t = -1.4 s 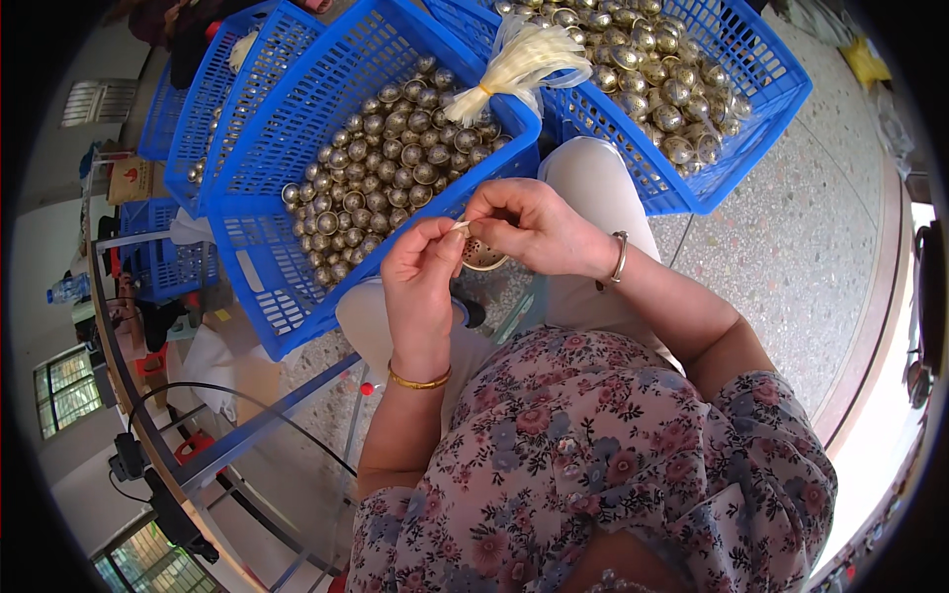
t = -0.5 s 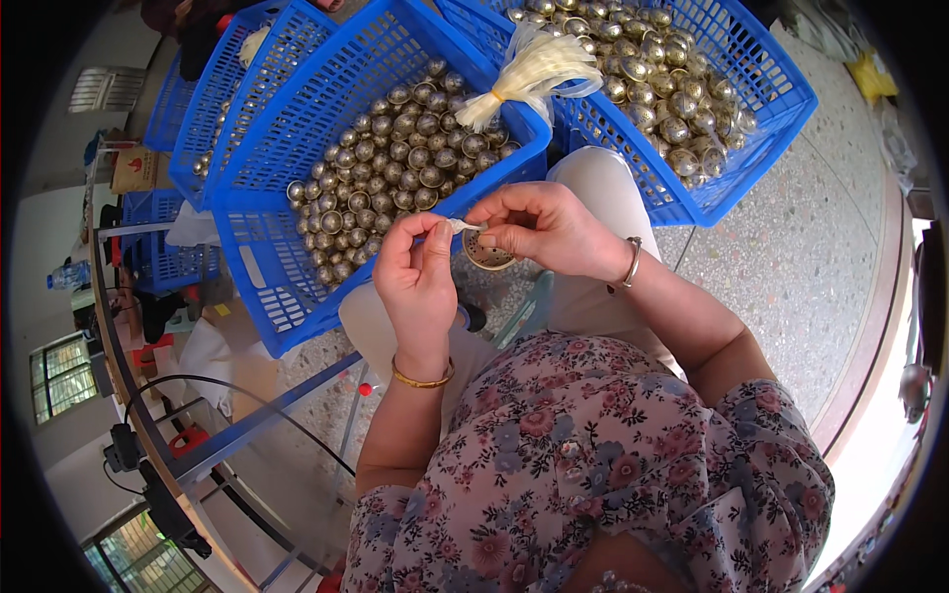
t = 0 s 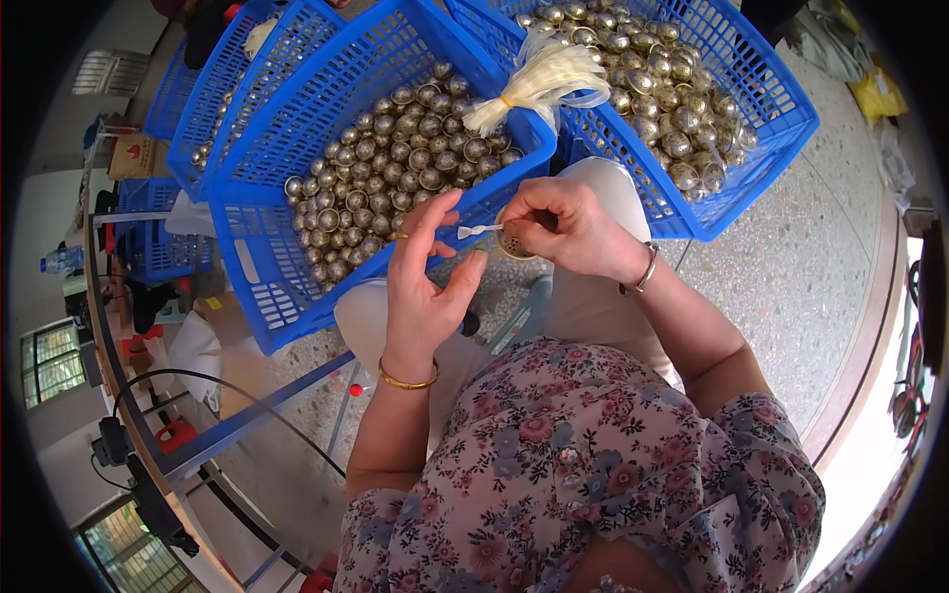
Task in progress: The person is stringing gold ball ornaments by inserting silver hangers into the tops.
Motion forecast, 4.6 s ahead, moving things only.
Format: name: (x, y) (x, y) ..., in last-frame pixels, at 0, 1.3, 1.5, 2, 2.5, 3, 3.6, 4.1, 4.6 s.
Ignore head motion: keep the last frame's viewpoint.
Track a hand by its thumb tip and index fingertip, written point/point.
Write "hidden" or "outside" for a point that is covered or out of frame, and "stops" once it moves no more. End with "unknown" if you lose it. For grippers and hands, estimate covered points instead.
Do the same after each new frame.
gold perforated ball ornament: (519, 242) (694, 107) (688, 85) hidden hidden hidden hidden hidden hidden
sheer cream ribbon hanger: hidden hidden hidden hidden hidden (667, 14) (543, 125) (438, 214) (448, 202)
left hand: (477, 247)/(463, 201) (435, 260)/(436, 259) (442, 247)/(443, 245) (471, 149)/(473, 136) (525, 118)/(526, 96) (510, 116)/(521, 107) (548, 137)/(569, 139) (398, 176)/(432, 158) (480, 209)/(502, 215)
right hand: (516, 228)/(510, 231) (688, 83)/(683, 89) (702, 56)/(699, 47) (597, 110)/(588, 101) (583, 102)/(582, 99) (697, 8)/(687, 16) (577, 149)/(571, 150) (527, 243)/(521, 241) (467, 212)/(452, 195)

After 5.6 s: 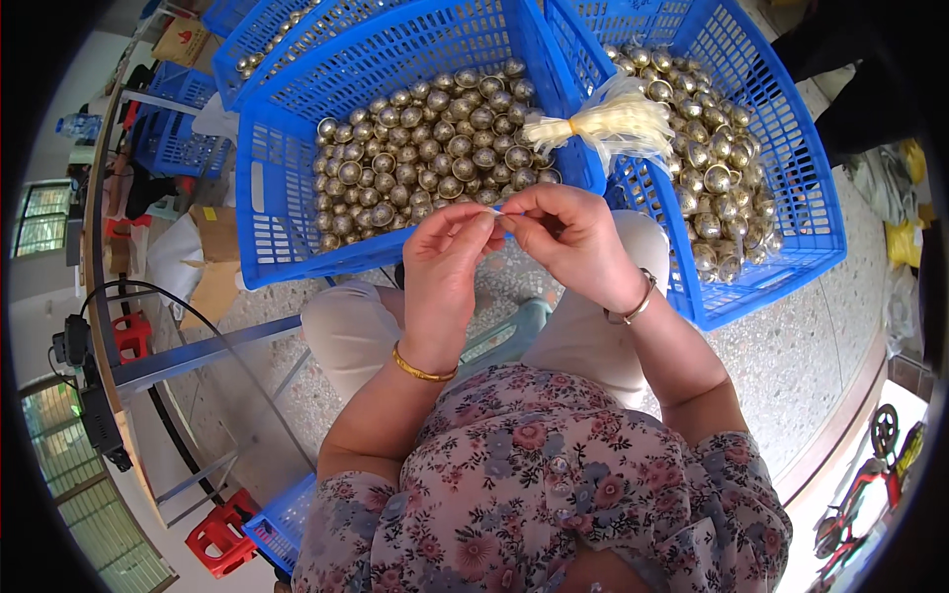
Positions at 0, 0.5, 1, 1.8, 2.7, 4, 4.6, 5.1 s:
gold perforated ball ornament: hidden hidden hidden hidden (386, 196) (449, 276) (453, 270) (446, 260)
sheer cream ribbon hanger: (497, 212) (498, 213) (497, 215) (485, 215) hidden (481, 287) (477, 277) (471, 268)
left hand: (486, 220)/(489, 209) (479, 216)/(496, 211) (477, 205)/(482, 200) (401, 164)/(406, 156) (388, 208)/(385, 185) (467, 289)/(452, 255) (455, 283)/(457, 250) (461, 284)/(464, 269)
right hand: (513, 224)/(509, 218) (535, 244)/(514, 217) (531, 218)/(522, 183) (496, 216)/(492, 218) (493, 224)/(485, 217) (489, 287)/(481, 290) (481, 283)/(476, 287) (474, 280)/(475, 285)

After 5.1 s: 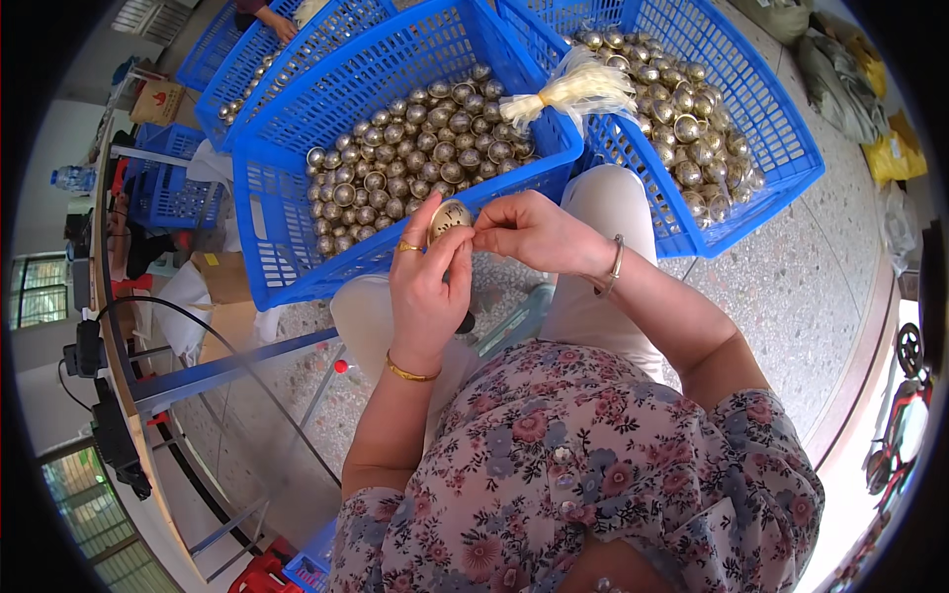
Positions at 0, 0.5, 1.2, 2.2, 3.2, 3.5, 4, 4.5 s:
gold perforated ball ornament: (449, 224) (451, 223) (455, 219) (470, 240) (463, 251) (461, 253) (512, 266) (494, 278)
sheer cream ribbon hanger: (473, 231) hidden hidden hidden (509, 222) (505, 201) (492, 217) (493, 229)
left hand: (467, 245)/(467, 228) (460, 237)/(457, 234) (462, 243)/(461, 235) (456, 237)/(458, 233) (481, 248)/(480, 225) (476, 252)/(480, 236) (493, 234)/(499, 228) (484, 243)/(494, 243)
right hand: (478, 241)/(480, 248) (476, 250)/(473, 256) (480, 240)/(476, 248) (481, 247)/(485, 250) (497, 202)/(495, 204) (522, 164)/(519, 168) (491, 199)/(484, 201) (498, 229)/(489, 220)

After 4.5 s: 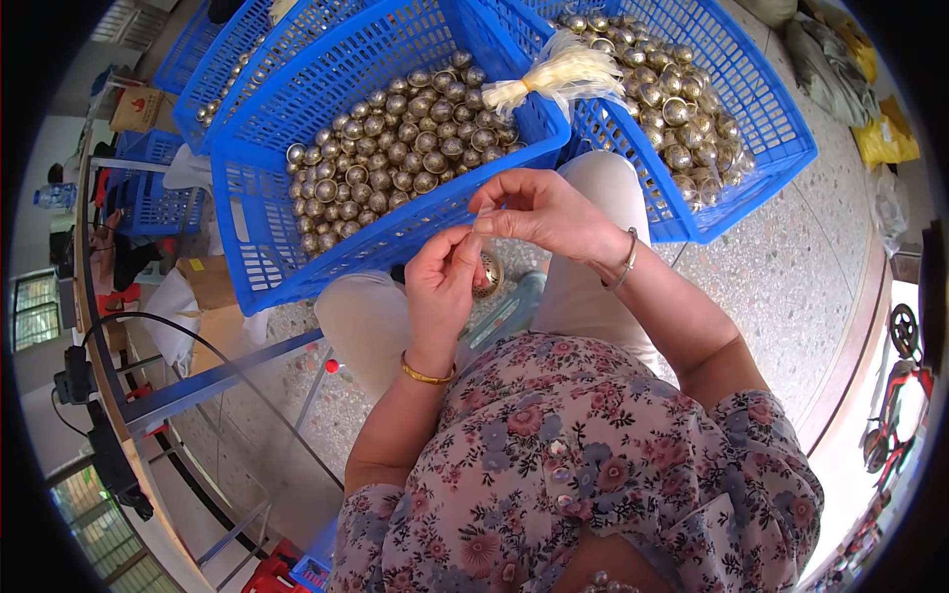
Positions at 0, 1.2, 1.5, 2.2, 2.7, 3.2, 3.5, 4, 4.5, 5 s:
gold perforated ball ornament: (483, 273) (498, 253) (455, 182) (511, 243) (495, 207) (491, 236) (499, 249) (499, 247) (517, 221) (522, 228)
sheer cream ribbon hanger: (480, 222) (469, 221) (476, 208) (479, 233) (451, 207) (469, 206) (473, 207) (475, 203) (473, 204) (491, 217)
left hand: (471, 237)/(482, 236) (477, 215)/(487, 210) (447, 203)/(463, 197) (481, 227)/(479, 209) (452, 201)/(453, 197) (462, 213)/(463, 207) (466, 213)/(466, 203) (470, 216)/(467, 211) (444, 209)/(443, 204) (482, 227)/(480, 214)
right hand: (486, 222)/(476, 212) (496, 242)/(492, 237) (500, 219)/(497, 214) (497, 220)/(502, 202) (481, 214)/(482, 202) (487, 212)/(484, 212) (491, 212)/(490, 215) (490, 211)/(490, 215) (507, 206)/(499, 201) (514, 210)/(510, 206)

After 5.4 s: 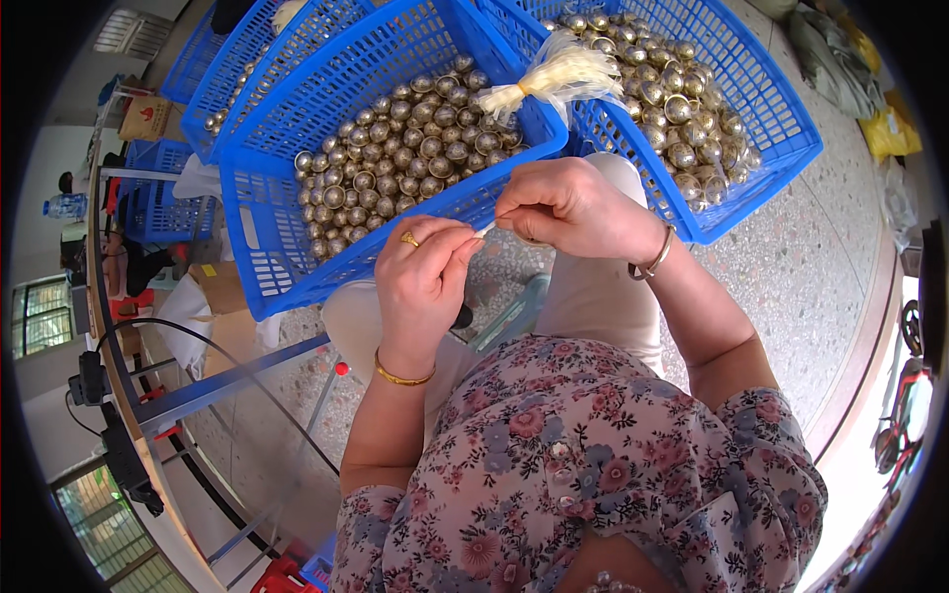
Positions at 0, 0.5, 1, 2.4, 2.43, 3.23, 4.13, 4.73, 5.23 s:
gold perforated ball ornament: (531, 230) (559, 223) (711, 96) hidden hidden hidden hidden hidden hidden
sheer cream ribbon hanger: (485, 230) (517, 209) hidden hidden hidden hidden hidden hidden hidden
sheer cream ribbon hanger: hidden hidden hidden (675, 67) (689, 59) (497, 199) (477, 213) stops
left hand: (473, 240)/(468, 236) (470, 237)/(468, 235) (439, 238)/(438, 237) (517, 106)/(521, 84) (516, 106)/(521, 83) (489, 210)/(486, 188) (467, 220)/(473, 213) (458, 210)/(467, 208) (468, 219)/(466, 217)
right hand: (516, 221)/(511, 215) (561, 204)/(563, 200) (737, 65)/(734, 56) (698, 82)/(695, 78) (712, 76)/(708, 71) (508, 201)/(490, 194) (503, 224)/(488, 217) (509, 228)/(491, 211) (486, 223)/(478, 224)

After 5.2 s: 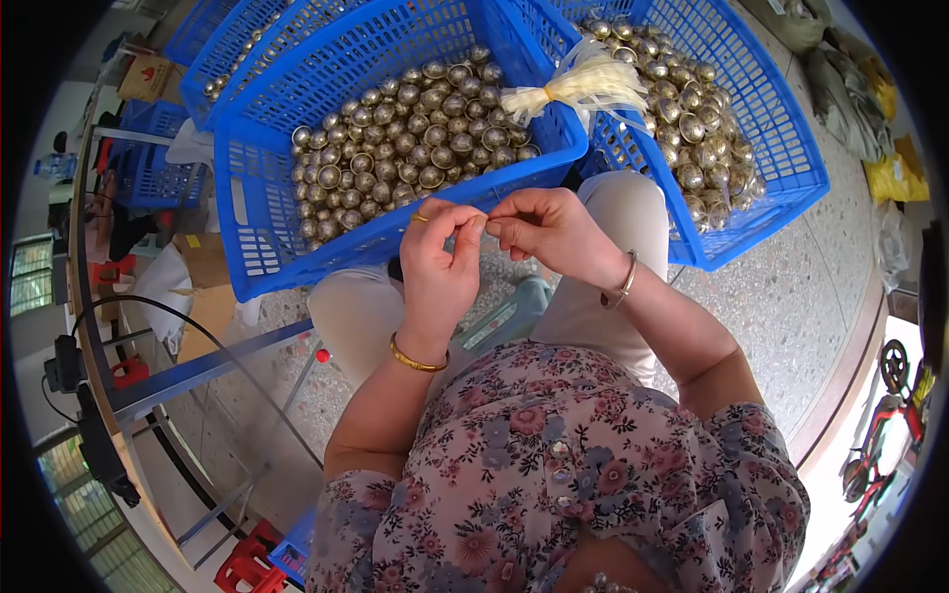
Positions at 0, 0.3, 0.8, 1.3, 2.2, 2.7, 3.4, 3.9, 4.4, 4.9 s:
gold perforated ball ornament: hidden hidden hidden (517, 127) (432, 231) (452, 245) (453, 236) (463, 232) (474, 228) (484, 220)
sheer cream ribbon hanger: (486, 221) (472, 209) (489, 225) (503, 213) (468, 229) (486, 243) (482, 245) (490, 249) (491, 243) (479, 240)
left hand: (477, 220)/(476, 219) (467, 204)/(465, 201) (485, 125)/(484, 110) (523, 138)/(513, 112) (452, 244)/(424, 194) (474, 255)/(446, 214) (469, 258)/(472, 231) (481, 254)/(483, 244) (478, 251)/(485, 239) (460, 232)/(462, 228)
right hand: (495, 227)/(486, 226) (484, 215)/(478, 218) (503, 223)/(496, 222) (518, 214)/(512, 210) (480, 235)/(475, 235) (490, 248)/(487, 250) (491, 247)/(488, 251) (489, 251)/(486, 257) (493, 248)/(492, 255) (493, 254)/(505, 248)

